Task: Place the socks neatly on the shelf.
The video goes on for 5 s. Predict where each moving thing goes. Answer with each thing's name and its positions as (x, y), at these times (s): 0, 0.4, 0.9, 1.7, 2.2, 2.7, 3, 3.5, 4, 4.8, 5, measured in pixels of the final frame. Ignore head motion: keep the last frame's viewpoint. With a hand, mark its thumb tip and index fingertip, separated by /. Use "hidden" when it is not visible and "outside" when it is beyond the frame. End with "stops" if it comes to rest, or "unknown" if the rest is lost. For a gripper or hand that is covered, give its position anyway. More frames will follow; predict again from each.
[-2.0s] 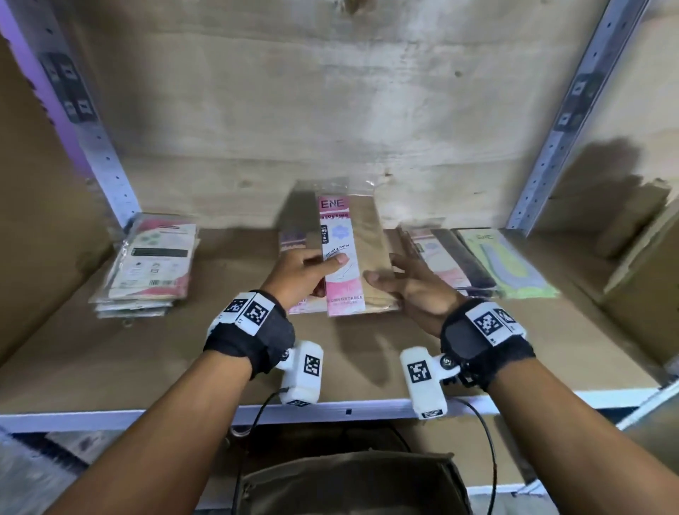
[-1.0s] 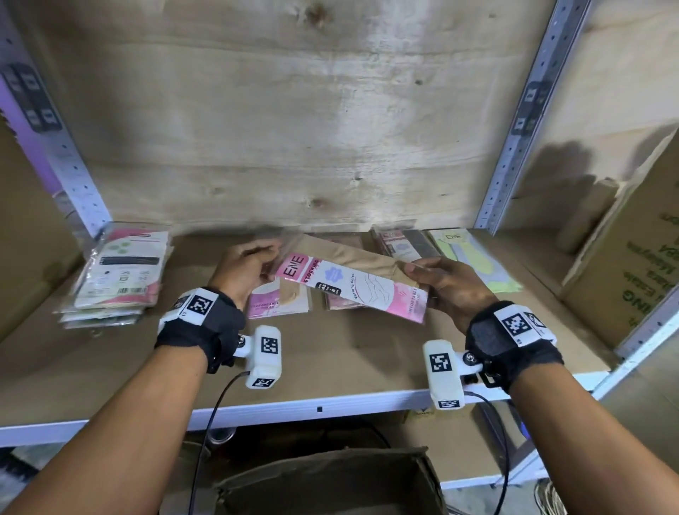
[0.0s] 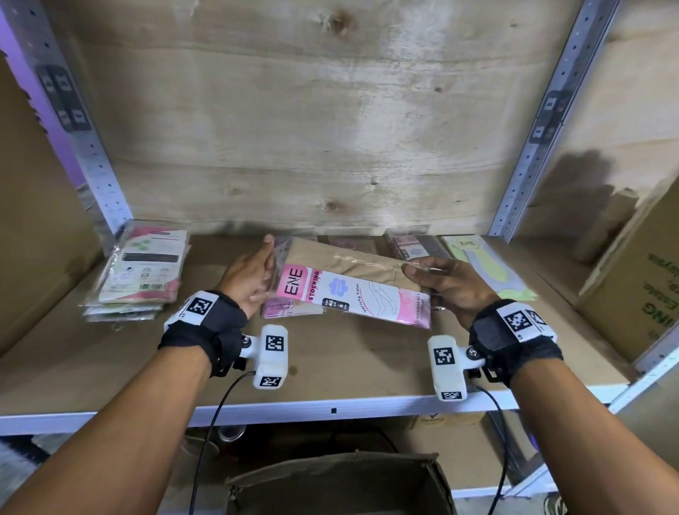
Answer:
beige stocking packet with pink label: (353, 282) (345, 282) (348, 248) (360, 253) (362, 267) (358, 257) stops
beige stocking packet with pink label: (145, 264) (145, 264) (145, 264) (145, 264) (145, 264) (145, 264) (145, 264) (145, 264) (160, 261) (271, 263) (314, 275)
left hand: (272, 237)/(274, 265) (258, 233)/(272, 255) (318, 252)/(322, 275) (349, 284)/(342, 270) (355, 295)/(346, 285) (333, 268)/(325, 265) (232, 242)/(233, 242) (136, 259)/(130, 262) (148, 262)/(144, 271) (258, 249)/(254, 243) (300, 258)/(299, 255)
right hand: (404, 270)/(408, 271) (398, 270)/(397, 268) (390, 266)/(401, 263) (385, 287)/(391, 279) (391, 293)/(395, 283) (384, 271)/(388, 256) (319, 269)/(319, 270) (173, 270)/(186, 272) (185, 280)/(193, 284) (321, 255)/(321, 253) (346, 282)/(344, 280)

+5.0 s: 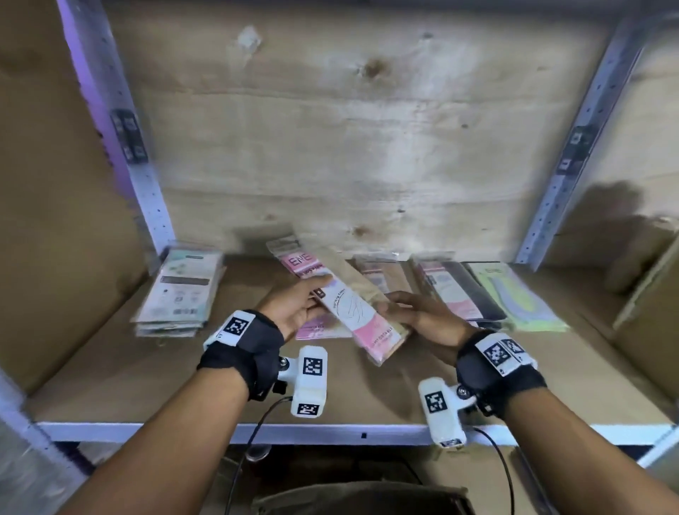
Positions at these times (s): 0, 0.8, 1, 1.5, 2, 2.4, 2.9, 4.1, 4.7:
beige stocking packet with pink label: (345, 299) (397, 331) (412, 332) (439, 317) (436, 307) (424, 298) (421, 264) (390, 288) (391, 282)
left hand: (333, 283)/(332, 280) (340, 253)/(340, 279) (356, 248)/(349, 282) (371, 262)/(369, 295) (373, 262)/(377, 285) (332, 251)/(355, 271) (423, 303)/(426, 303) (380, 318)/(373, 313) (384, 303)/(364, 302)
right hand: (377, 308)/(374, 305) (446, 345)/(434, 328) (460, 348)/(445, 330) (498, 320)/(499, 307) (499, 305)/(498, 296) (491, 300)/(484, 292) (451, 290)/(459, 285) (422, 311)/(422, 297) (420, 310)/(425, 293)

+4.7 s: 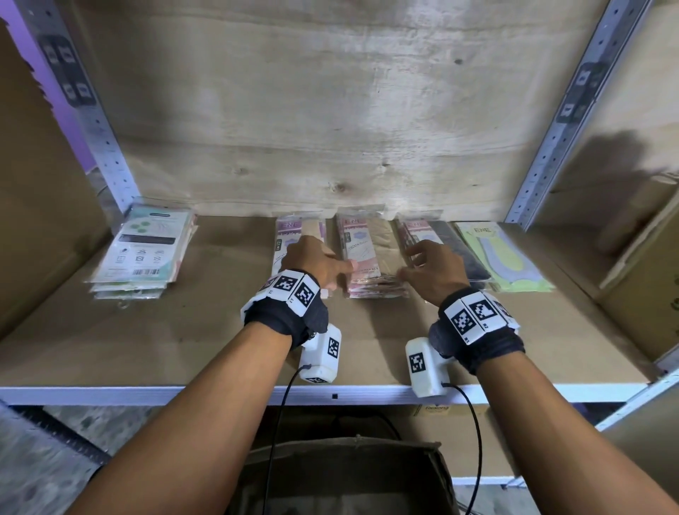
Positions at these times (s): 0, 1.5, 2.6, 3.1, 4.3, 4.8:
fishnet stocking packet with blue label: (143, 245) (145, 251) (337, 269) (366, 290) (358, 258) (319, 231)
left hand: (361, 262)/(340, 262) (140, 256)/(133, 258) (311, 244)/(315, 244) (306, 219)/(308, 230) (286, 222)/(305, 261) (300, 259)/(301, 251)
right hand: (400, 270)/(406, 253) (185, 271)/(185, 269) (369, 282)/(370, 265) (404, 300)/(396, 283) (394, 269)/(391, 260) (349, 250)/(353, 237)

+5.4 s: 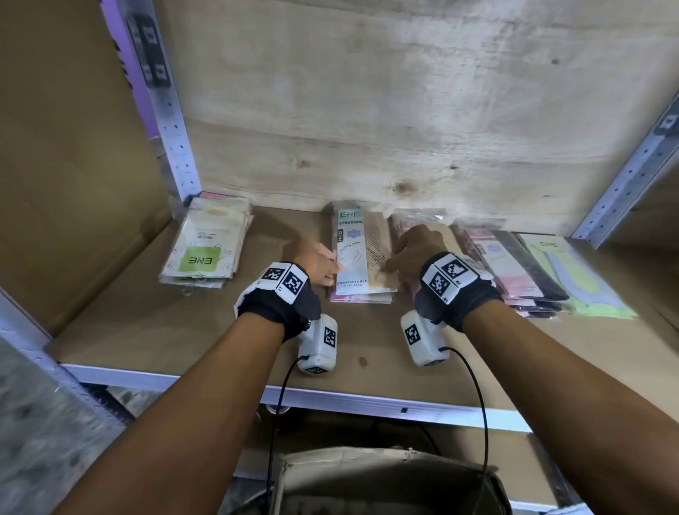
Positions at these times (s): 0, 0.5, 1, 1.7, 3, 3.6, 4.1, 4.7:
green packet with orange liner socks: (207, 241) (207, 241) (207, 241) (211, 239) (372, 221) (439, 283) (450, 316) (433, 317)
left hand: (338, 268)/(335, 264) (339, 271)/(333, 264) (302, 249)/(297, 249) (198, 236)/(188, 240) (351, 234)/(346, 238) (421, 236)/(406, 234) (424, 233)/(414, 246) (396, 242)/(388, 251)
right hand: (382, 269)/(397, 252) (380, 273)/(395, 244) (368, 258)/(370, 249) (249, 242)/(256, 245) (439, 195)/(430, 206) (466, 286)/(459, 285) (488, 313)/(485, 303) (480, 324)/(472, 324)

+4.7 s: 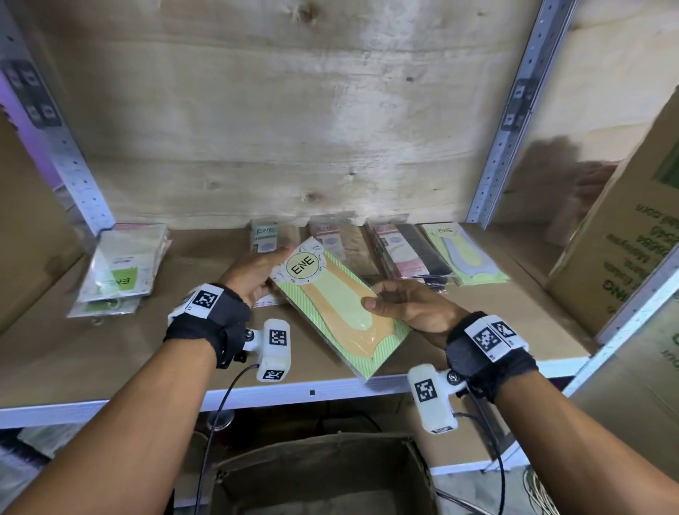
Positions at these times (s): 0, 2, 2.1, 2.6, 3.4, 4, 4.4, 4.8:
green packet with orange liner socks: (339, 307) (474, 255) (475, 255) (460, 247) stops
green packet with pink liner socks: (124, 262) (124, 262) (124, 262) (124, 262) (134, 259) (147, 266) (212, 231) (301, 244)
left hand: (293, 244)/(292, 254) (459, 249)/(459, 247) (460, 246)/(461, 240) (375, 214)/(373, 226) (116, 264)/(111, 271) (100, 284)/(100, 261) (166, 246)/(164, 253) (273, 248)/(276, 244)
right hand: (366, 304)/(365, 306) (506, 270)/(500, 270) (506, 269)/(500, 268) (452, 243)/(451, 245) (187, 275)/(183, 273) (172, 276)/(173, 266) (246, 202)/(244, 215) (322, 233)/(333, 236)

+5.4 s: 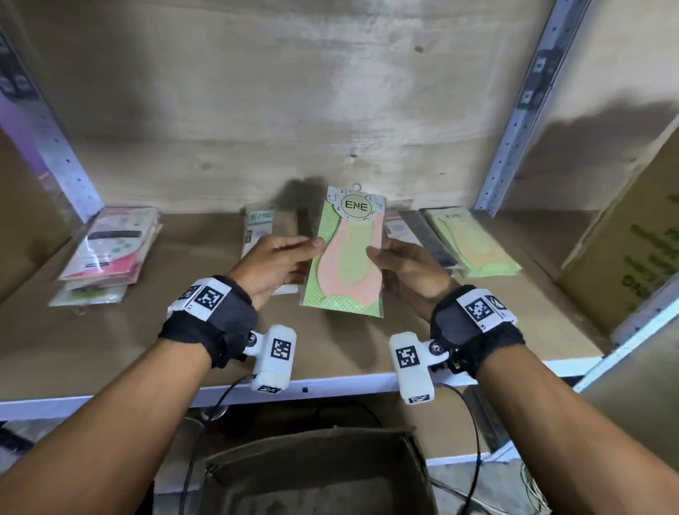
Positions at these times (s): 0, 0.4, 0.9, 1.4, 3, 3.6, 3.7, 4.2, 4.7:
green packet with pink liner socks: (347, 253) (339, 302) (318, 302) (359, 246) (467, 240) (464, 232) stops
left hand: (321, 244)/(328, 248) (302, 225)/(303, 233) (263, 222)/(270, 236) (349, 277)/(346, 260) (462, 243)/(448, 227) (314, 223)/(319, 234) (277, 228)/(282, 243) (112, 234)/(115, 242) (79, 259)/(75, 263)
right hand: (369, 254)/(362, 254) (355, 285)/(349, 288) (347, 300)/(342, 298) (379, 256)/(381, 261) (501, 260)/(507, 255) (428, 237)/(431, 237) (395, 241)/(397, 242) (220, 261)/(219, 255) (123, 263)/(130, 258)

